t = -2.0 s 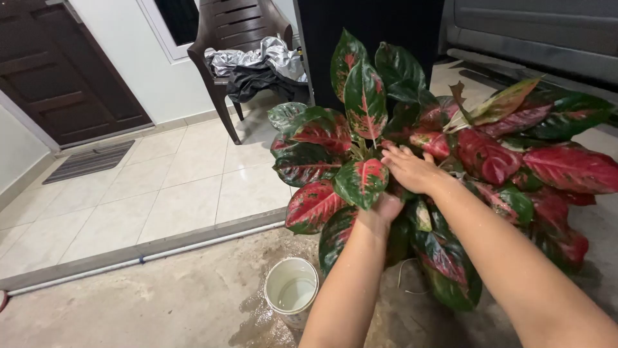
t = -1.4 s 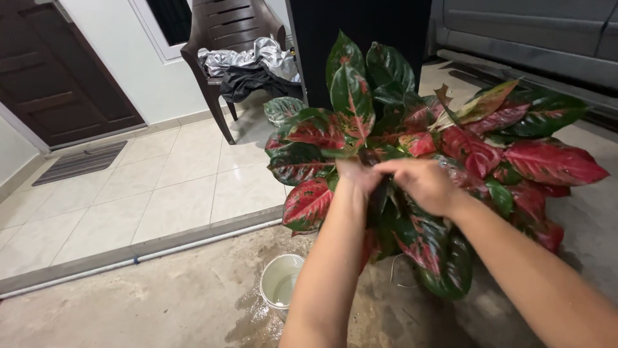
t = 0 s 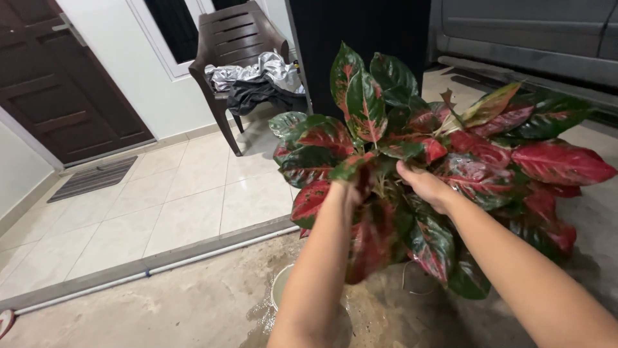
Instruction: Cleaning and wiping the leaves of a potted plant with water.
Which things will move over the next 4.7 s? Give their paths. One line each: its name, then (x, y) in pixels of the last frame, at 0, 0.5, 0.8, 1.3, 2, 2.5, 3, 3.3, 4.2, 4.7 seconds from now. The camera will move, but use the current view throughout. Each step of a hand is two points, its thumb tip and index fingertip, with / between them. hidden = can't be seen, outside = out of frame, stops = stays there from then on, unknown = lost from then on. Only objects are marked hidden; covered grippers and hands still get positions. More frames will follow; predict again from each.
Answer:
potted plant with red and green leaves: (430, 172) (422, 168) (419, 173) (424, 165) (412, 172) (413, 164) (411, 167) (411, 163) (391, 159) (404, 158)
left hand: (367, 155)/(372, 158) (336, 123)/(352, 116) (347, 115)/(362, 117) (338, 110)/(348, 114) (274, 210)/(288, 201) (218, 236)/(231, 224) (221, 238)/(233, 227) (256, 223)/(272, 215) (309, 191)/(320, 179) (294, 196)/(326, 180)
right hand: (400, 164)/(396, 169) (374, 215)/(374, 201) (378, 181)/(381, 172) (402, 163)/(399, 158) (350, 159)/(350, 152) (363, 178)/(368, 178) (358, 155)/(361, 154) (337, 166)/(348, 156) (330, 185)/(331, 160) (312, 210)/(320, 179)

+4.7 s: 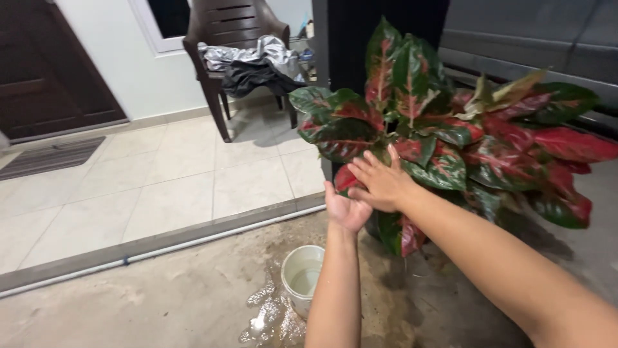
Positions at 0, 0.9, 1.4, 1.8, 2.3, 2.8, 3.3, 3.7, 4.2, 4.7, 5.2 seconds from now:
potted plant with red and green leaves: (444, 143) (441, 146) (441, 145) (436, 143) (433, 145) (436, 144) (437, 145) (436, 146) (436, 146) (433, 148) (429, 141)
left hand: (325, 180)/(359, 165) (320, 183)/(355, 167) (353, 181)/(366, 168) (334, 178)/(354, 168) (319, 179)/(369, 170) (333, 176)/(367, 167) (332, 188)/(351, 177) (329, 183)/(359, 165) (323, 174)/(358, 167) (314, 195)/(329, 197) (339, 185)/(360, 174)
right hand: (350, 193)/(353, 164) (361, 219)/(361, 182) (372, 172)/(369, 161) (356, 238)/(350, 201) (361, 165)/(388, 160) (347, 184)/(376, 163) (331, 226)/(341, 183) (364, 167)/(368, 150) (358, 221)/(346, 207) (340, 241)/(333, 225) (361, 182)/(368, 167)

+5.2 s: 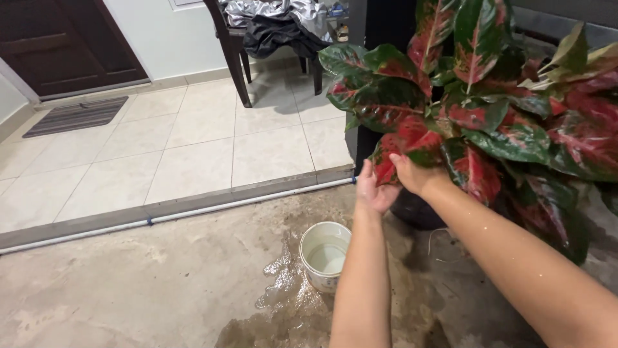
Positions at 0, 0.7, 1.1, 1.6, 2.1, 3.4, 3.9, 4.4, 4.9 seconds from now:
potted plant with red and green leaves: (488, 114) (487, 122) (490, 118) (496, 118) (496, 119) (491, 126) (496, 123) (496, 121) (501, 122)
left hand: (367, 158)/(394, 148) (368, 159)/(396, 152) (363, 161)/(395, 146) (360, 144)/(366, 145) (382, 165)/(394, 146) (360, 159)/(393, 146) (357, 159)/(397, 144) (430, 181)/(443, 184) (407, 175)/(426, 158)
right hand: (394, 157)/(403, 140) (382, 208)/(387, 190) (378, 233)/(371, 182) (403, 151)/(396, 146) (397, 171)/(409, 158) (373, 191)/(386, 152) (408, 195)/(393, 189) (445, 167)/(444, 150) (403, 221)/(407, 170)

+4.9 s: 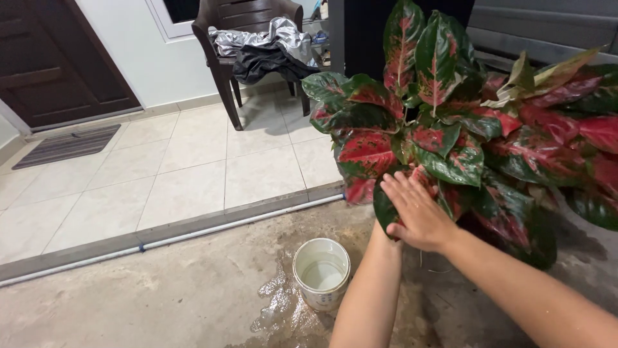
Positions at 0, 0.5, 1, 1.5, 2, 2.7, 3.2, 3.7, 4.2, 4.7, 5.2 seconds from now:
left hand: (389, 186)/(406, 169) (392, 167)/(412, 161) (371, 165)/(387, 174) (462, 191)/(434, 164) (460, 190)/(420, 173) (462, 242)/(441, 224) (381, 181)/(396, 187) (409, 187)/(399, 175) (374, 173)/(374, 183) (442, 186)/(438, 200) (394, 161)/(397, 173)
right hand: (384, 230)/(385, 181) (386, 281)/(364, 234) (442, 210)/(422, 220) (468, 188)/(432, 163) (459, 170)/(428, 154) (469, 133)/(452, 127) (454, 161)/(427, 165) (447, 174)/(426, 173) (452, 183)/(440, 179) (467, 181)/(458, 181) (491, 181)/(477, 187)

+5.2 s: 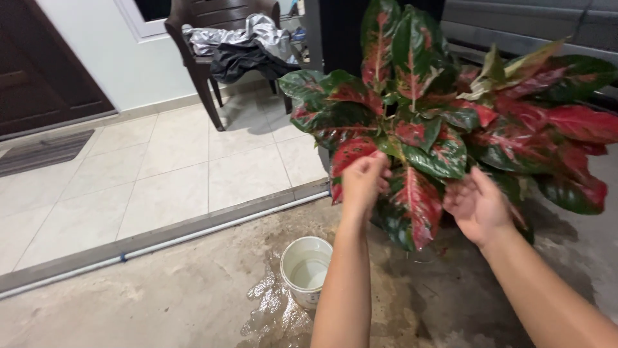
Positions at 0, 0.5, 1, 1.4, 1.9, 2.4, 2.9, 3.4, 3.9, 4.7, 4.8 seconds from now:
potted plant with red and green leaves: (444, 130) (430, 133) (397, 122) (393, 132) (385, 127) (400, 130) (408, 126) (414, 125) (409, 128) stops
left hand: (382, 156)/(385, 168) (316, 163)/(339, 167) (298, 169)/(317, 167) (316, 199)/(324, 201) (343, 199)/(346, 204) (344, 157)/(343, 154) (340, 133)/(336, 132) (333, 153)/(327, 150) (403, 209)/(397, 215) (389, 174)/(392, 178) (397, 191)/(398, 195)
right hand: (476, 171)/(463, 178) (358, 255)/(344, 231) (380, 170)/(364, 148) (401, 150)/(380, 135) (383, 123)/(382, 118) (399, 170)/(388, 163) (406, 156)/(393, 153) stops

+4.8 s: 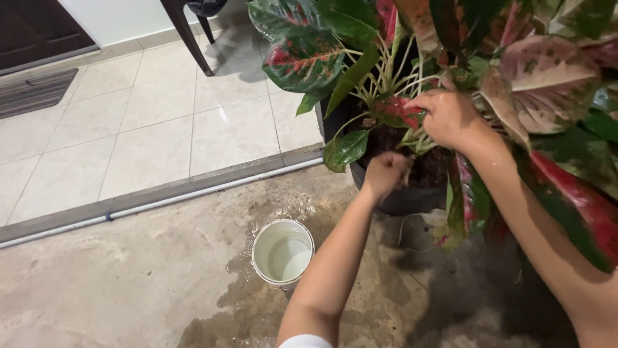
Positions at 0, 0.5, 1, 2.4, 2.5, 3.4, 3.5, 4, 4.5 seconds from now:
potted plant with red and green leaves: (439, 80) (442, 80) (427, 75) (494, 98) (494, 98) (496, 87) (496, 87) (520, 75) (496, 80)
left hand: (407, 161)/(407, 166) (447, 237)/(428, 233) (433, 223)/(426, 220) (414, 176)/(410, 147) (413, 171)/(412, 147) (374, 141)/(386, 131) (373, 136)/(392, 130) (393, 131)/(395, 125) (402, 132)/(403, 116)
right hand: (433, 115)/(408, 106) (431, 118)/(407, 107) (431, 111)/(407, 102) (480, 133)/(469, 148) (493, 132)/(487, 153) (438, 165)/(436, 160) (429, 159)/(421, 166) (510, 61)/(468, 66) (537, 22)/(477, 36)

